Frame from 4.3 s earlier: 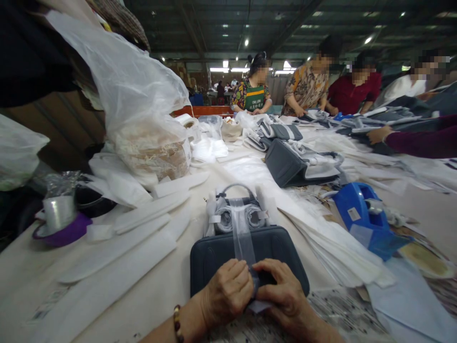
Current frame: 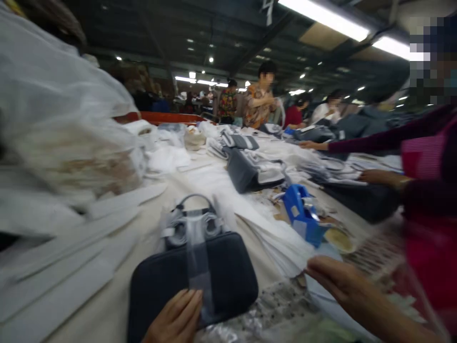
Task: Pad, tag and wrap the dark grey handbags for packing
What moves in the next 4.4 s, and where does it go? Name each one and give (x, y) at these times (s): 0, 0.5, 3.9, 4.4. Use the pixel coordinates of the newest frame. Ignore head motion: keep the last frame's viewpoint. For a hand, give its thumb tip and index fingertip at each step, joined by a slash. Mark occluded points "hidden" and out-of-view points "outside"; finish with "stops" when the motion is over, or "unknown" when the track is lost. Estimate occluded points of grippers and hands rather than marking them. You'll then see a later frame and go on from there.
dark grey handbag: hidden (196, 271) (186, 273) (191, 274)
translucent white wrapping strip: hidden (205, 258) (197, 268) (204, 263)
right hand: (308, 272)/(313, 284) (207, 278)/(207, 281) (328, 260)/(334, 270) (212, 299)/(212, 305)

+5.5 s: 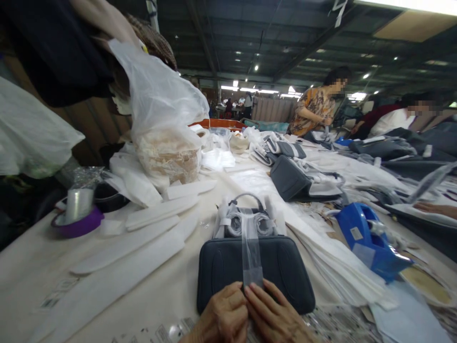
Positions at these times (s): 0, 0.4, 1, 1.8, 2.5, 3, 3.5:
dark grey handbag: (253, 262) (250, 262) (248, 252) (250, 250) (245, 256) (243, 253) (251, 257)
left hand: (241, 311)/(246, 323) (230, 218)/(223, 209) (229, 216)/(219, 203) (258, 222)/(260, 216) (253, 208)/(249, 213) (256, 211)/(252, 212) (215, 212)/(219, 215)
right hand: (254, 323)/(243, 309) (249, 226)/(242, 222) (262, 217)/(257, 211) (268, 220)/(270, 214) (270, 245)/(271, 230) (271, 245)/(271, 230) (286, 228)/(281, 232)

